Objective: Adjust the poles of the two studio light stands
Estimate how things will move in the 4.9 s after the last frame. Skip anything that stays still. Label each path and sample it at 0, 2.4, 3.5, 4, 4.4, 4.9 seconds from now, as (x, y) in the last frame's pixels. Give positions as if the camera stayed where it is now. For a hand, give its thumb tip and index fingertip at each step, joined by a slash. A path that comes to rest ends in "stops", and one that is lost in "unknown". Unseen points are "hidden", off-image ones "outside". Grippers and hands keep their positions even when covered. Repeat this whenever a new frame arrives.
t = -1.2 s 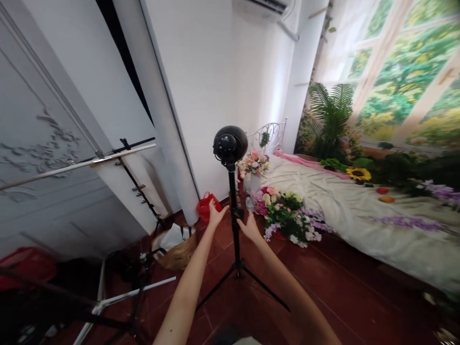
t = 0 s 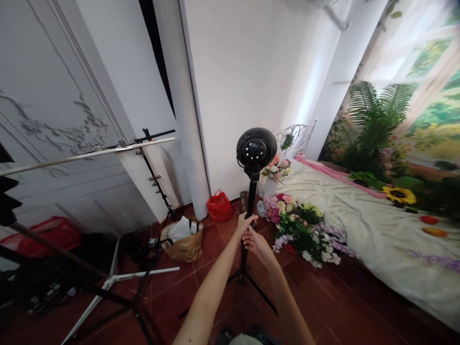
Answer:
black light stand with round lamp head: (249, 213) (250, 216) (250, 217) (251, 220) (251, 212) (255, 192)
left hand: (258, 216)/(256, 220) (256, 219)/(254, 219) (250, 221)/(252, 221) (251, 224)/(253, 225) (255, 227)/(253, 224) (256, 226)/(254, 225)
right hand: (251, 229)/(246, 235) (254, 224)/(255, 223) (244, 224)/(247, 216) unknown

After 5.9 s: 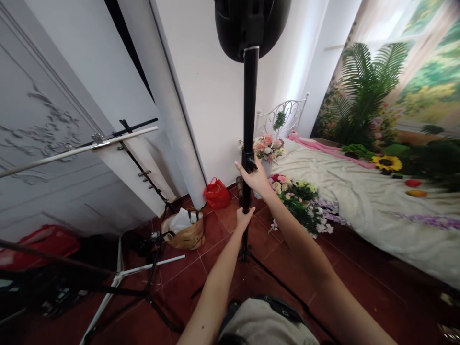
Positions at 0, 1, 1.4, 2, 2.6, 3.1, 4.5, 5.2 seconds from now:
black light stand with round lamp head: (248, 161) (247, 166) (246, 167) stops
right hand: (238, 166)/(243, 162) (256, 204)/(256, 197) (255, 214)/(252, 210) (254, 211)/(253, 210) (256, 213)/(250, 211) (252, 208)/(254, 213) (256, 212)/(250, 209) (252, 207)/(255, 208)

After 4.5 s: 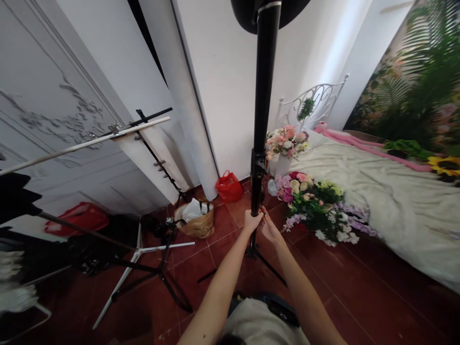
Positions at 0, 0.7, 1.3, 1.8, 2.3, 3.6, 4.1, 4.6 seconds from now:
black light stand with round lamp head: (258, 165) (257, 165) (249, 158) (248, 164) hidden hidden hidden hidden
left hand: (263, 214)/(263, 214) (263, 213)/(261, 216) (265, 210)/(261, 213) (270, 225)/(259, 214) unknown
right hand: (265, 216)/(260, 211) (262, 209)/(266, 211) (342, 264)/(341, 264) unknown

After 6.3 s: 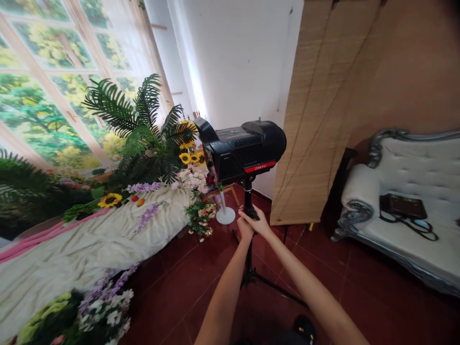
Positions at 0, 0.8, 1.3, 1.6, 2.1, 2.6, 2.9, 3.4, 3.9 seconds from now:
light stand with black red-striped ZHEYU lamp: (249, 207) (247, 188) stops
right hand: (242, 214)/(243, 209) (239, 194)/(241, 191) (238, 187)/(242, 185) (242, 192)/(245, 184) (260, 234)/(257, 227) (260, 226)/(259, 230) (260, 228)/(261, 235) (261, 226)/(264, 235) (261, 231)/(260, 231)

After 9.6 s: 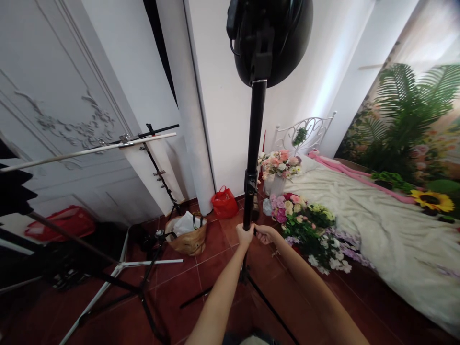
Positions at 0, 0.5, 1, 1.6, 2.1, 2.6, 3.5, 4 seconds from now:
black light stand with round lamp head: (251, 184) (251, 185) (251, 184) (250, 183) (251, 187) (256, 173) (248, 219) (248, 220)
right hand: (251, 222)/(256, 230) (254, 232)/(255, 232) (257, 237)/(253, 230) (259, 237)/(258, 232) (239, 199)/(242, 200) (241, 191)/(243, 189) (241, 231)/(240, 228) (242, 235)/(246, 225)

